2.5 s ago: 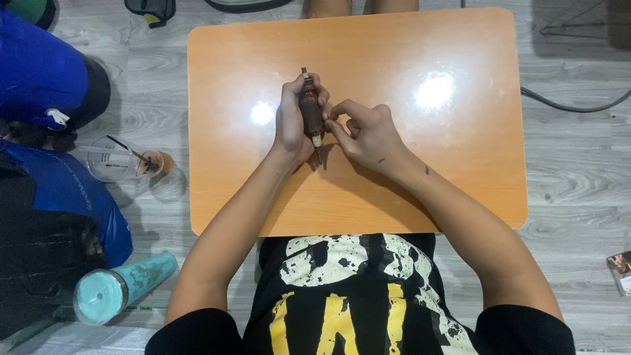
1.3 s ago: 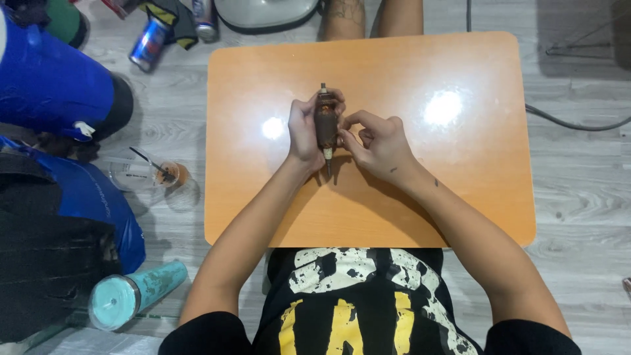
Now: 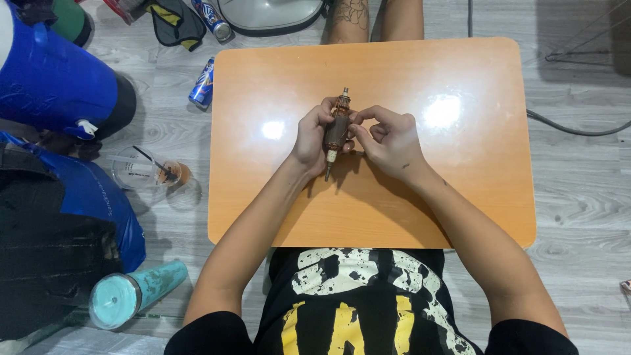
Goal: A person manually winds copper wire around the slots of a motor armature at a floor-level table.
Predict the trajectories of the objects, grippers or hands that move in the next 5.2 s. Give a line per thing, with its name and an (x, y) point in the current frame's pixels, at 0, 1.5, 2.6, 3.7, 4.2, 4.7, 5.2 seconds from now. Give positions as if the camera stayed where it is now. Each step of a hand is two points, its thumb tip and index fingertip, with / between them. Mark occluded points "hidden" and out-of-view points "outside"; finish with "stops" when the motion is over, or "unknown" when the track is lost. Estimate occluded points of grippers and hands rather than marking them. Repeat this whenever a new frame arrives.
motor armature: (337, 130) (346, 124) (344, 118) (341, 123) (341, 130) stops
left hand: (330, 117)/(344, 98) (333, 141)/(356, 100) (357, 124)/(361, 93) (356, 126)/(359, 108) (356, 132)/(357, 120) (349, 133)/(355, 124) (350, 135)/(355, 128)
right hand: (357, 127)/(355, 127) (366, 115)/(365, 115) (370, 109)/(370, 111) (370, 110)/(370, 111) (367, 120)/(368, 118) (365, 123)/(366, 124) (364, 127)/(364, 128)

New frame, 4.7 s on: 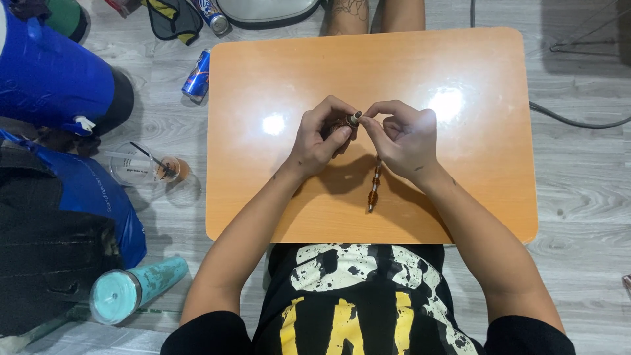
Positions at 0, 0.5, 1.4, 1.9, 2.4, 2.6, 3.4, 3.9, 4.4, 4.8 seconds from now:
motor armature: (344, 125) (345, 126) (344, 127) (340, 140) (339, 138) (339, 137) (337, 135) (336, 134) (337, 135) (343, 136)
left hand: (349, 126)/(355, 117) (350, 129)/(355, 121) (350, 130)/(354, 120) (346, 123)/(360, 124) (343, 117)/(357, 121) (345, 113)/(357, 117) (340, 107)/(357, 110) (339, 105)/(355, 108) (340, 103)/(356, 109) (344, 104)/(358, 108)
right hand: (366, 116)/(366, 116) (364, 119)/(365, 121) (370, 113)/(363, 111) (373, 108)/(366, 104) (372, 108)/(369, 106) (374, 107)/(366, 101) (362, 111)/(355, 108) stops

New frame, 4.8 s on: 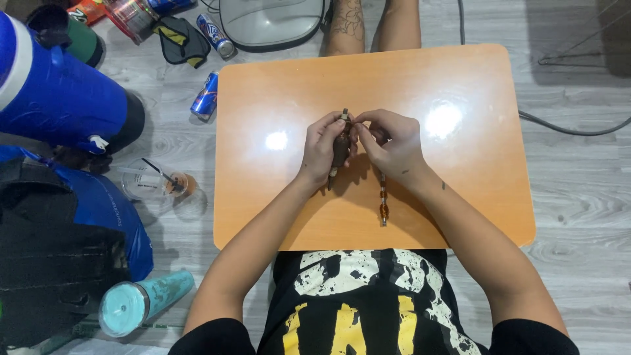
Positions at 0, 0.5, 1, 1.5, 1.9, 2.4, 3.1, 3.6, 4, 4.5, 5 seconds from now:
left hand: (341, 118)/(354, 122) (348, 123)/(361, 126) (346, 129)/(364, 128) (346, 129)/(361, 133) (337, 123)/(350, 128) (328, 119)/(347, 122) (330, 124)/(346, 122) (332, 124)/(347, 122) (336, 125)/(347, 124) (341, 124)/(347, 125) (342, 124)/(349, 129)
right hand: (359, 124)/(354, 122) (364, 119)/(359, 118) (361, 117)/(356, 116) (361, 118)/(354, 120) (357, 121)/(352, 122) (359, 123)/(351, 125) (354, 132)/(349, 129) (353, 133)/(342, 127) (353, 136)/(343, 130) (353, 138)/(341, 131) (353, 141)/(339, 133)

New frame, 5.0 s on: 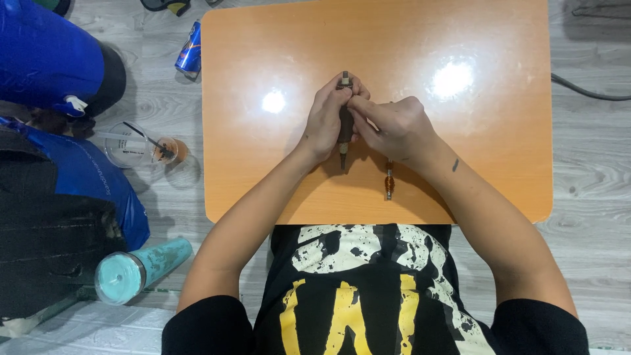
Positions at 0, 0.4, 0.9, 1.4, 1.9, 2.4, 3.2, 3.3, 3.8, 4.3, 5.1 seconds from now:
motor armature: (345, 121) (346, 121) (345, 121) (338, 114) (332, 104) (331, 100) (339, 95) stops
left hand: (349, 86)/(356, 92) (348, 85)/(357, 92) (347, 92)/(355, 93) (336, 82)/(343, 84) (326, 73)/(332, 70) (324, 84)/(327, 68) (325, 82)/(340, 55) (330, 89)/(342, 51) (340, 97)/(343, 49) (334, 88)/(340, 47) (338, 98)/(343, 46)
right hand: (360, 106)/(345, 97) (363, 105)/(348, 94) (360, 107)/(347, 97) (352, 116)/(346, 113) (349, 117)/(345, 114) (350, 119)/(347, 114) (356, 115)/(359, 112) (356, 116)/(359, 111) (356, 111)/(363, 109) (357, 113)/(361, 108) (385, 86)/(383, 75)

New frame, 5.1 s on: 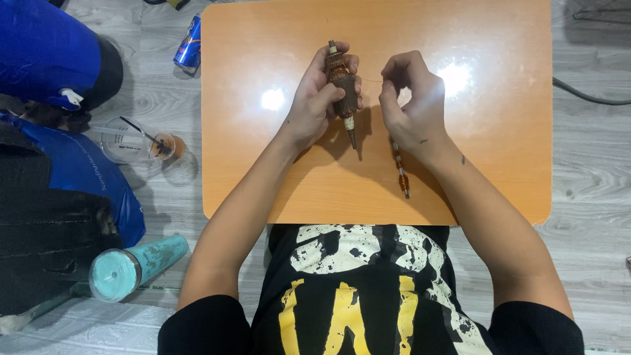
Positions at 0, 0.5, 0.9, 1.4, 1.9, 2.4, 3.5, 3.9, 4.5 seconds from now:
motor armature: (344, 95) (351, 99) (345, 91) (306, 56) (304, 50) (313, 58) (314, 61) (282, 43) (232, 18)
left hand: (340, 97)/(347, 44) (348, 105)/(361, 54) (341, 96)/(352, 41) (305, 58)/outside (298, 46)/outside (307, 46)/(315, 19) (302, 43)/(326, 32) (283, 35)/(293, 20) (230, 11)/outside
right hand: (388, 86)/(387, 75) (364, 95)/(359, 63) (376, 95)/(384, 87) (377, 103)/(349, 71) (334, 122)/(333, 109) (351, 121)/(359, 132) (339, 129)/(358, 143) (350, 125)/(366, 140) (370, 151)/(406, 93)

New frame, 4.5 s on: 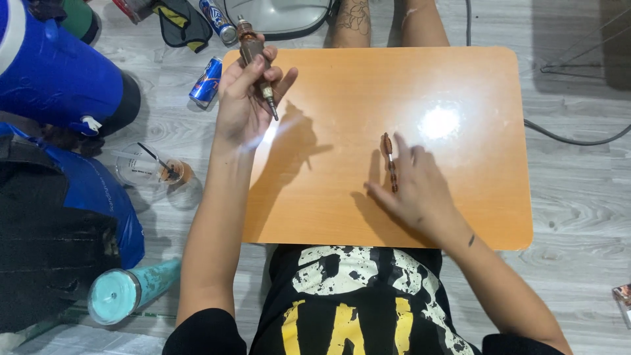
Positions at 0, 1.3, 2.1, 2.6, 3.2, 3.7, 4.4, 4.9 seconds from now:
motor armature: (255, 63) (118, 72) (302, 69) (348, 91) (345, 99) (343, 101) (352, 101) (354, 101)
thin rod wound with copper wire: (392, 175) (504, 131) (440, 126) (447, 134) stops
left hand: (255, 57)/(261, 38) (112, 66)/(106, 44) (311, 70)/(315, 45) (356, 95)/(364, 61) (353, 104)/(358, 85) (349, 104)/(352, 86) (348, 117)/(363, 85) (349, 120)/(364, 86)
right hand: (366, 179)/(397, 131) (499, 131)/(498, 134) (443, 130)/(435, 120) (437, 97)/(432, 85) (358, 116)/(361, 119) (359, 120)/(355, 117) (365, 112)/(363, 109) (365, 115)/(363, 111)

